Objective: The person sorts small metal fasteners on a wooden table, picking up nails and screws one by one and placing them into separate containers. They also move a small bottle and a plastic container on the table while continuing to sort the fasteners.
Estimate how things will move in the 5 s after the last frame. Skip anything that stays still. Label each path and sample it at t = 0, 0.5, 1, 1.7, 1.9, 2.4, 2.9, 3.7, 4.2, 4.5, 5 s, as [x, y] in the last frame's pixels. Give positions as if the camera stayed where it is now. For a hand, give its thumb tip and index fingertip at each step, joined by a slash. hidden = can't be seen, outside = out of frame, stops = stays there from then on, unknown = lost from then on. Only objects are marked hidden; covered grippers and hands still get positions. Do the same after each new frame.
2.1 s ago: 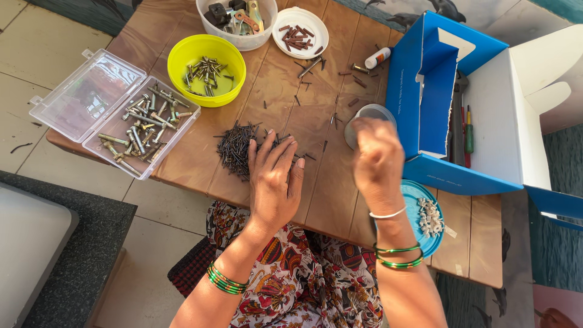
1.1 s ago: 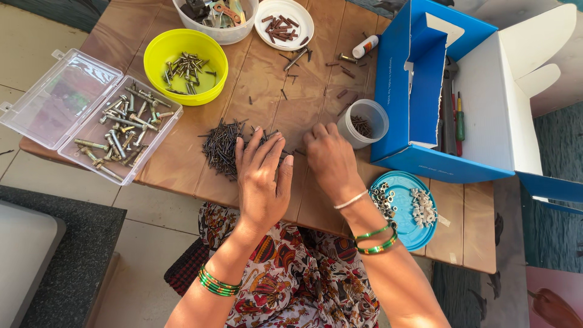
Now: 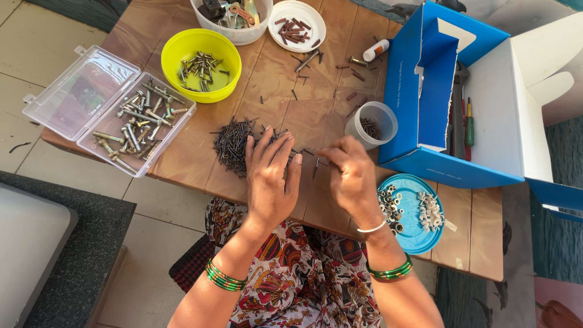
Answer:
small translucent plastic cup of nails: [373, 125] [373, 125] [373, 125] [374, 127] [345, 136] [330, 165] [326, 156] [344, 160] [354, 159] [351, 157] [319, 142]
small black round piece: hidden hidden hidden hidden hidden hidden hidden [363, 178] [462, 211] [465, 215] [465, 215]
left hand: [297, 158]/[291, 140] [296, 157]/[292, 139] [293, 157]/[292, 139] [296, 157]/[292, 138] [308, 167]/[295, 134] [313, 189]/[315, 139] [312, 189]/[311, 142] [323, 187]/[323, 141] [324, 184]/[322, 143] [325, 183]/[320, 157] [313, 170]/[299, 156]
right hand: [333, 161]/[322, 152] [378, 126]/[368, 112] [313, 189]/[316, 168] [348, 156]/[356, 141] [336, 171]/[339, 162] [331, 204]/[327, 199] [317, 179]/[318, 179] [371, 181]/[373, 177] [470, 215]/[466, 212] [367, 194]/[366, 182] [332, 92]/[362, 77]

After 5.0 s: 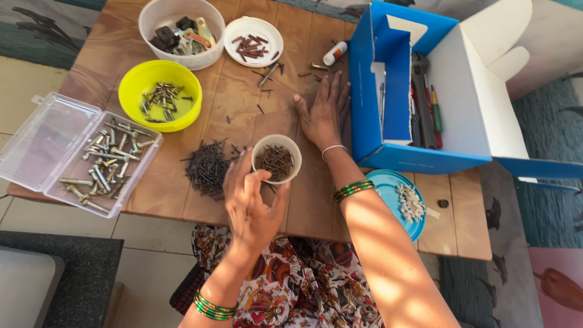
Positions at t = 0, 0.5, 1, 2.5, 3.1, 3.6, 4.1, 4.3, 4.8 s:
small white glue bottle: [334, 53] [334, 48] [328, 45] [316, 25] stops
left hand: [284, 183]/[265, 173] [286, 184]/[268, 173] [284, 185]/[266, 175] [284, 182]/[263, 172] [282, 182]/[261, 174] [282, 184]/[263, 169] [290, 188]/[253, 155] [262, 157]/[239, 127] [267, 61]/[246, 46]
right hand: [298, 98]/[326, 78] [307, 57]/[324, 50] [332, 47]/[335, 46] [311, 47]/[315, 45] [300, 113]/[307, 118] [319, 70]/[333, 61] [292, 83]/[294, 82] [266, 85]/[283, 67] [268, 85]/[289, 46]

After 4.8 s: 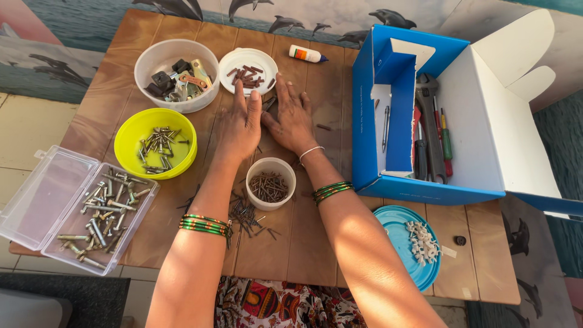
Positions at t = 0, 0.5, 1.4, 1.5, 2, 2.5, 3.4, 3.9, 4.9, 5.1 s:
small translucent plastic cup of nails: [271, 183] [271, 183] [262, 142] [261, 130] [257, 109] stops
long steel nail: [270, 104] [279, 126] [299, 175] [293, 172] [293, 172] hidden hidden [296, 200] [286, 191] [285, 191]
left hand: [257, 95]/[236, 79] [245, 100]/[226, 81] [240, 133]/[235, 139] [237, 124]/[235, 132] [247, 104]/[224, 95] [281, 194]/[273, 178] [266, 189]/[260, 176] [268, 193]/[261, 178] [269, 201]/[270, 193] [263, 198]/[264, 197]
right hand: [262, 115]/[281, 75] [249, 123]/[249, 106] [301, 141]/[305, 138] [311, 124]/[311, 119] [289, 127]/[286, 119] [303, 188]/[304, 184] [262, 136]/[265, 135] [305, 193]/[298, 187] [298, 191]/[292, 185] [300, 193]/[294, 186]

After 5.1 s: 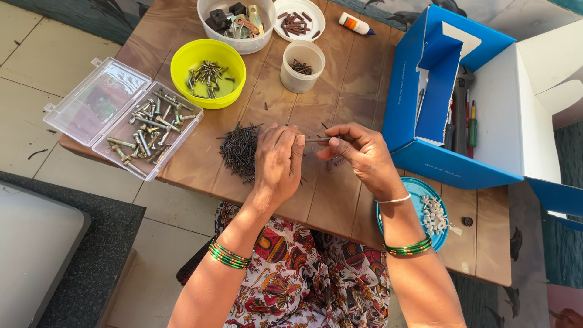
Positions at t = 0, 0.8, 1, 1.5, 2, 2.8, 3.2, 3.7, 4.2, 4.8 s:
short brass bolt: [350, 140] [350, 140] [352, 146] [344, 148] [336, 151] [280, 120] [225, 113] hidden hidden hidden
long steel nail: [317, 139] [421, 105] [421, 105] [421, 105] [421, 105] hidden hidden hidden hidden hidden
left hand: [300, 135]/[300, 138] [313, 147]/[307, 144] [314, 147]/[308, 145] [313, 148]/[307, 145] [318, 153]/[315, 140] [263, 130]/[268, 129] [239, 131]/[239, 113] [266, 142]/[262, 137] [287, 138]/[288, 129] [303, 146]/[303, 134]
right hand: [333, 141]/[327, 135] [376, 154]/[378, 148] [357, 173]/[346, 149] [358, 164]/[352, 159] [341, 149]/[345, 138] [284, 118]/[288, 106] [238, 115]/[228, 108] [197, 119]/[176, 104] [332, 154]/[327, 147] [331, 171]/[329, 160]

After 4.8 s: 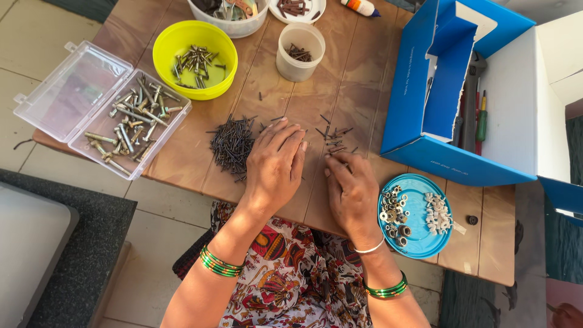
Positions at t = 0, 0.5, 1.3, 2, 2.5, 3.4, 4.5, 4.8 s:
white lid holding brown wall plugs: [298, 7] [298, 7] [298, 7] [298, 7] [298, 7] [298, 7] [333, 25] [349, 73]
left hand: [301, 144]/[301, 131] [302, 146]/[301, 131] [304, 107]/[297, 86] [311, 118]/[309, 104] [312, 122]/[311, 113] [310, 126]/[312, 105] [313, 120]/[310, 106] [312, 121]/[311, 110]
right hand: [331, 170]/[329, 158] [328, 171]/[321, 160] [343, 42]/[339, 38] [346, 22]/[340, 13] [345, 152]/[343, 147] [332, 24]/[332, 20] [333, 60]/[332, 51] [344, 103]/[341, 99]

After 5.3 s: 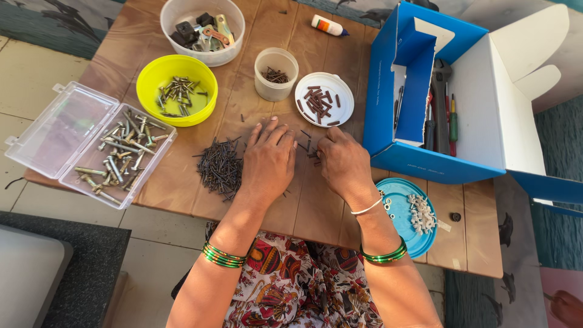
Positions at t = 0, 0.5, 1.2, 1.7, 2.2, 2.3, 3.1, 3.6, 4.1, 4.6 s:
left hand: [293, 144]/[291, 136] [296, 149]/[295, 134] [298, 148]/[296, 136] [298, 148]/[297, 136] [297, 147]/[296, 135] [297, 148]/[297, 136] [296, 148]/[296, 136] [293, 148]/[294, 135] [291, 149]/[291, 135] [297, 141]/[288, 118]
right hand: [322, 151]/[321, 151] [323, 149]/[317, 142] [326, 160]/[326, 156] [328, 159]/[331, 157] [332, 134]/[334, 115] [335, 136]/[334, 121] [316, 163]/[316, 160] [321, 133]/[313, 128] [297, 127]/[293, 118] [293, 12]/[292, 5]

